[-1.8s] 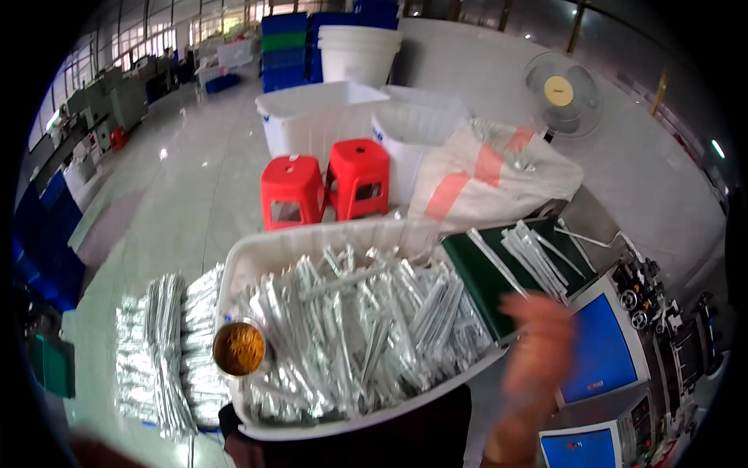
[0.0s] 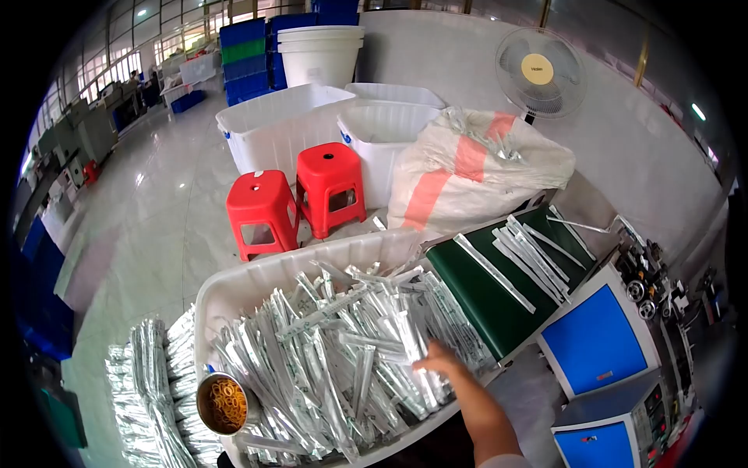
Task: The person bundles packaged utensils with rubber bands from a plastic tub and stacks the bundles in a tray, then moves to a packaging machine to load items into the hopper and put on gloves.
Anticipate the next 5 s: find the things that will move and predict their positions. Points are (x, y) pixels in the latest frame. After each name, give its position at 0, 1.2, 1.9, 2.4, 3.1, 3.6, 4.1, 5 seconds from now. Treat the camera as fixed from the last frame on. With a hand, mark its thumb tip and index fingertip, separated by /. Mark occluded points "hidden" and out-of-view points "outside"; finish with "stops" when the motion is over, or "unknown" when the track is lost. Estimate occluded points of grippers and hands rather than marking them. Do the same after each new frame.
bundle of white wrapped straws: (411, 339) (362, 342) (313, 462) outside outside outside outside outside
left hand: outside/(281, 467) outside outside/(325, 438) outside/(307, 457) outside/(311, 465) outside outside outside
right hand: (410, 374)/(425, 348) (381, 386)/(394, 364) outside outside (316, 431)/(317, 420) outside/(245, 432) outside/(264, 465) (234, 403)/(237, 400)

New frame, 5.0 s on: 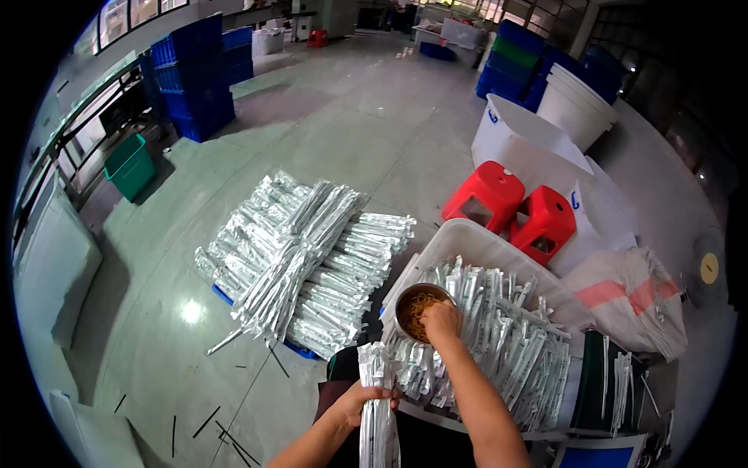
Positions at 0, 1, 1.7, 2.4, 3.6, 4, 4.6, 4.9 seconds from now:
bundle of white wrapped straws: (378, 409) (440, 456) outside (408, 393) hidden hidden hidden hidden
bundle of white wrapped straws: hidden hidden hidden hidden hidden (547, 381) (550, 368) (566, 374)
left hand: (385, 393)/(395, 388) outside/(475, 443) outside (397, 443)/(392, 410) (426, 400)/(432, 385) (430, 408)/(437, 394) (431, 406)/(435, 399) (433, 404)/(433, 400)
right hand: (423, 319)/(426, 318) (493, 395)/(490, 399) (468, 467)/(469, 457) (420, 413)/(422, 392) (536, 392)/(559, 394) (535, 395)/(549, 394) (537, 386)/(553, 381) (558, 386)/(574, 376)

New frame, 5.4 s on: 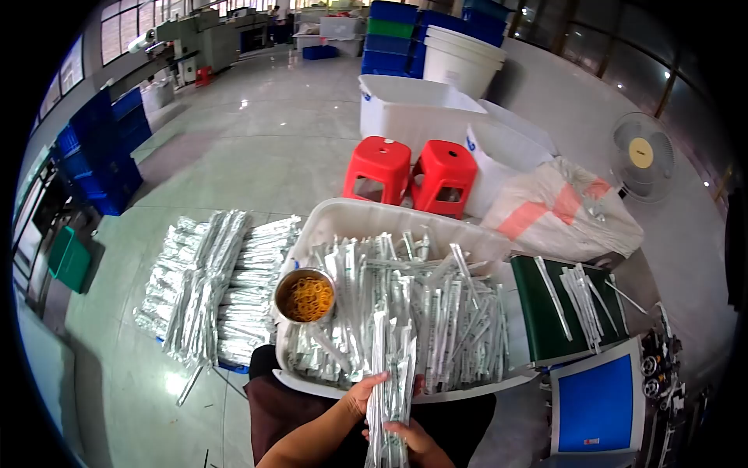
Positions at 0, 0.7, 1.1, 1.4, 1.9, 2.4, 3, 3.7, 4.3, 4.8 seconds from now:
bundle of white wrapped straws: (390, 392) (356, 397) (333, 410) (300, 400) (267, 382) (275, 390) (303, 432) (341, 457) (235, 341) (225, 298)
left hand: (386, 369)/(415, 373) (341, 394)/(371, 379) (349, 399)/(363, 384) (315, 398)/(337, 383) (277, 379)/(288, 363) (290, 380)/(294, 367) (307, 427)/(338, 410) (374, 443)/(396, 429) (255, 363)/(238, 347) (237, 325)/(226, 311)
right hand: (389, 421)/(376, 418) (346, 320)/(339, 326) (318, 344)/(316, 353) (279, 362)/(281, 343) (308, 308)/(309, 305) (302, 326)/(306, 323) (389, 363)/(384, 370) (349, 414)/(334, 377) (305, 370)/(306, 355) (386, 340)/(405, 328)

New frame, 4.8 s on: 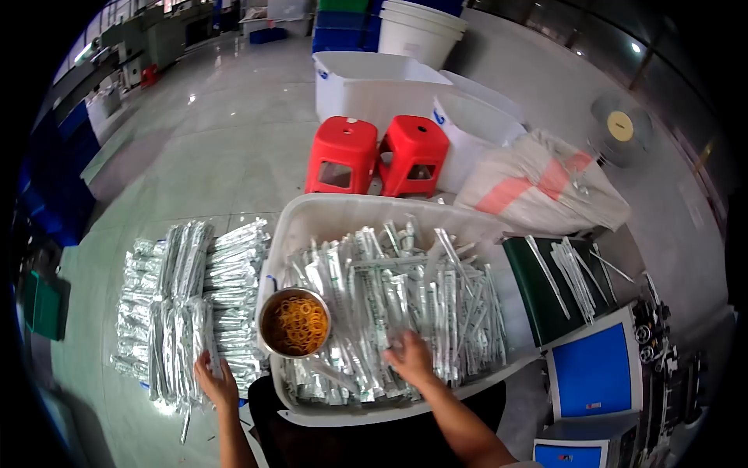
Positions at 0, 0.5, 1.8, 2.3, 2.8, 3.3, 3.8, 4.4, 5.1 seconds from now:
left hand: (223, 365)/(207, 353) (355, 362)/(340, 341) unknown
right hand: (389, 351)/(405, 334) (363, 337)/(379, 320) unknown

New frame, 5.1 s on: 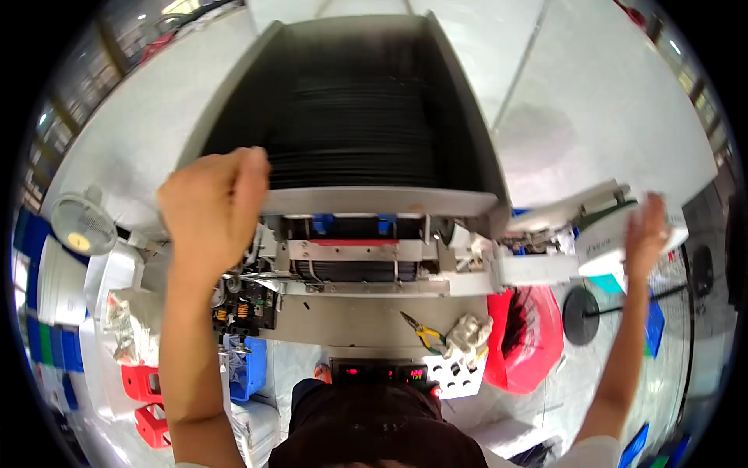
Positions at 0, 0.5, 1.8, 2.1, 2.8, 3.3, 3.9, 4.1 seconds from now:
strip of white straw wrapper: hidden hidden hidden hidden hidden (193, 274) (192, 279) (171, 265)
few loose black straws: hidden hidden hidden hidden hidden hidden (290, 315) (335, 309)
left hand: (258, 154)/(252, 177) (251, 152)/(264, 169) (219, 223)/(217, 233) (223, 233)/(221, 234) (176, 265)/(177, 263) (185, 285)/(184, 272) (182, 282)/(182, 281) (148, 268)/(147, 269)
right hand: (635, 214)/(647, 196) (435, 393)/(435, 390) (282, 277)/(282, 279) (276, 278)/(277, 282) (305, 291)/(303, 293) (334, 315)/(331, 313) (312, 289)/(308, 293) (369, 323)/(362, 326)

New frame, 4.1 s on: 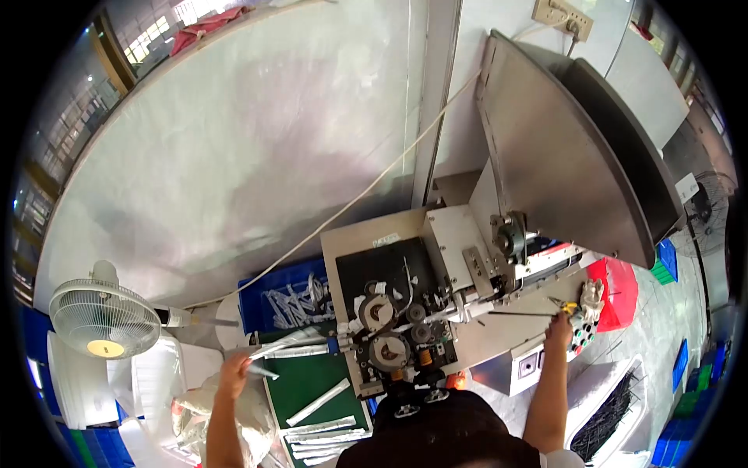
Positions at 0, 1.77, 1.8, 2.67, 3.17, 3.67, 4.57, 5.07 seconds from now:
strip of white straw wrapper: (284, 343) (480, 343) (487, 349) (601, 327) (571, 339) (616, 334) (352, 443) hidden
few loose black straws: (522, 314) hidden hidden (663, 291) (722, 304) (663, 315) hidden hidden
single black straw: hidden (507, 279) (514, 282) (624, 256) (600, 312) (643, 299) hidden hidden
left hand: (249, 359)/(246, 360) (443, 382)/(457, 365) (443, 382)/(457, 365) (560, 353)/(554, 353) (562, 347)/(556, 357) (580, 348)/(577, 352) (340, 432)/(336, 433) (217, 420)/(201, 422)
right hand: (562, 310)/(557, 315) (490, 348)/(480, 352) (490, 348)/(480, 352) (657, 285)/(652, 280) unknown

